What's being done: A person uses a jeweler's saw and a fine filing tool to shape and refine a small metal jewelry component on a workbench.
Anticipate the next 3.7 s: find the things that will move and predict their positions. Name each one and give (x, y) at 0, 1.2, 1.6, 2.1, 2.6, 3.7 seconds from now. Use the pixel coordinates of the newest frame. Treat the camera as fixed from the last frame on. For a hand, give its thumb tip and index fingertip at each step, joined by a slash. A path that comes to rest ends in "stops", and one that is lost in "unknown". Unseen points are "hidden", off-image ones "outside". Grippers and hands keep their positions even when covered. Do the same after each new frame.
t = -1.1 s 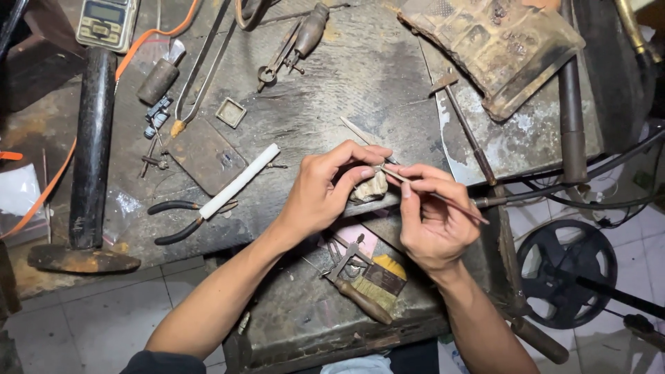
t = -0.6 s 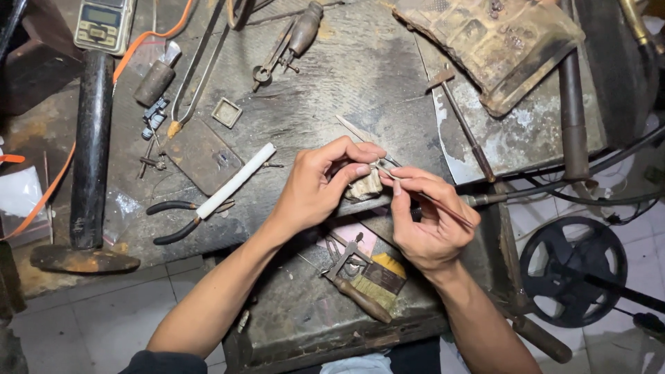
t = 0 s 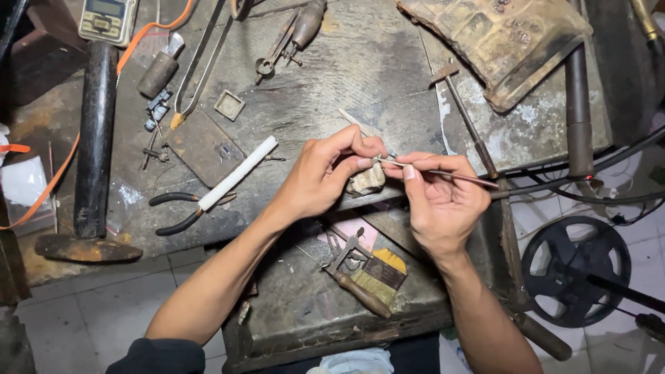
thin needle file with reddish handle: (439, 172) (439, 175) (438, 173) (435, 175) (429, 180) (468, 166)
right hand: (408, 164)/(416, 165) (412, 168)/(420, 168) (411, 168)/(422, 165) (411, 171)/(420, 166) (409, 174)/(417, 169) (449, 165)/(451, 155)

